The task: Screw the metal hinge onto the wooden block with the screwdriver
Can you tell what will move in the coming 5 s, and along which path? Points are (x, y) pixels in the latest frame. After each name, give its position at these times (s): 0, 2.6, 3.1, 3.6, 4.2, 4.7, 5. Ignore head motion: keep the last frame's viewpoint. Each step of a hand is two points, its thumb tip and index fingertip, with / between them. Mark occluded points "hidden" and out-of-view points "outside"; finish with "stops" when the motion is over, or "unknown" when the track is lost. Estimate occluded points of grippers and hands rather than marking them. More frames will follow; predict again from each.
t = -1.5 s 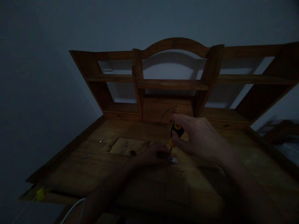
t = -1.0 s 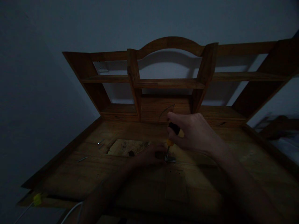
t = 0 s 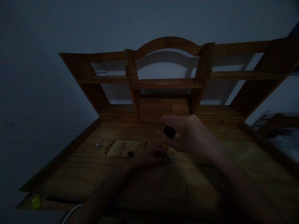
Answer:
left hand: (167, 164)/(169, 157) (164, 162)/(167, 149) stops
right hand: (162, 134)/(161, 127) (168, 129)/(165, 122) (168, 126)/(163, 119) (166, 126)/(158, 116) (161, 127)/(161, 119) (163, 127)/(160, 116) (165, 126)/(159, 117)

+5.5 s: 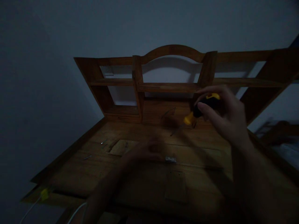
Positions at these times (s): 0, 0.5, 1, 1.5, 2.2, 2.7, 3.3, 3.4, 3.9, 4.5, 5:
yellow and black screwdriver: (194, 115) (223, 109) (220, 116) (217, 115) (200, 128) (184, 133) (184, 134) (184, 133) (183, 134) (183, 131) (183, 133)
left hand: (160, 158)/(163, 142) (105, 141)/(101, 142) (138, 134)/(140, 132) (175, 154)/(174, 151) (176, 158)/(177, 156) stops
right hand: (200, 105)/(201, 93) (230, 98)/(235, 83) (223, 108)/(224, 93) (221, 107)/(221, 93) (200, 121)/(196, 109) (182, 128)/(176, 119) (187, 129)/(178, 122) (187, 130)/(178, 122) (186, 131)/(177, 121) (179, 123)/(178, 114) (180, 125)/(174, 115)

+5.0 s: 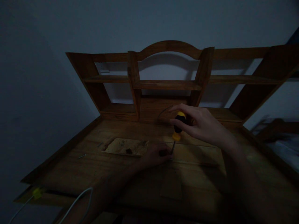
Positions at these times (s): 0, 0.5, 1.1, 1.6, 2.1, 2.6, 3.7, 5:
yellow and black screwdriver: (178, 130) (175, 133) (177, 132) (182, 127) (197, 119) (211, 108) (193, 182) (177, 172)
small square wooden block: (171, 184) (171, 184) (171, 184) (171, 184) (171, 184) (171, 184) (171, 184) (165, 174)
left hand: (173, 157)/(171, 155) (172, 165)/(174, 148) (170, 165)/(173, 146) (171, 161)/(173, 155) (158, 147)/(164, 142) (102, 143)/(97, 144) (156, 166)/(159, 165) (157, 161)/(161, 160)
right hand: (175, 122)/(169, 112) (174, 130)/(166, 118) (173, 128)/(169, 117) (177, 118)/(178, 112) (198, 107)/(200, 99) (210, 101)/(228, 94) (183, 193)/(190, 180) (171, 186)/(173, 164)

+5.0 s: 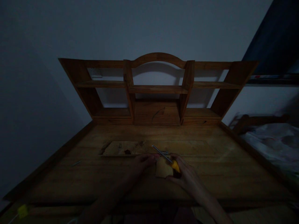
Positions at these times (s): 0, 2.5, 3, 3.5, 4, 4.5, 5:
yellow and black screwdriver: (173, 164) (177, 159) (178, 159) (178, 158) (180, 159) (206, 149) (197, 152)
right hand: (169, 177)/(170, 158) (171, 169)/(175, 165) (171, 168)/(175, 164) (171, 167)/(175, 164) (174, 163)/(177, 163) (205, 156)/(211, 148) unknown

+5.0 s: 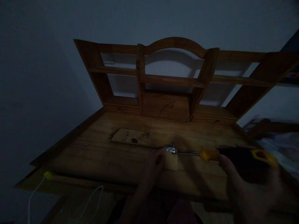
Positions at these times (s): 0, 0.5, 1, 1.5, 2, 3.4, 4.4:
yellow and black screwdriver: (209, 151) (198, 151) (194, 154) (189, 145) (184, 136) (182, 139) (181, 140)

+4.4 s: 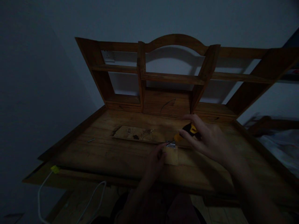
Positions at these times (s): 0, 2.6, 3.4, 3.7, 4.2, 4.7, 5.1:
yellow and black screwdriver: (181, 135) (238, 152) (231, 152) (229, 152) (227, 152) (214, 145) (204, 144)
left hand: (165, 153)/(167, 144) (119, 140)/(119, 138) (173, 143)/(174, 142) (174, 144)/(176, 145) (171, 146)/(173, 141) (166, 146)/(160, 147) (166, 144)/(159, 146)
right hand: (184, 133)/(182, 120) (248, 142)/(260, 144) (241, 143)/(252, 146) (240, 143)/(250, 146) (237, 143)/(247, 146) (223, 138)/(232, 138) (208, 138)/(215, 137)

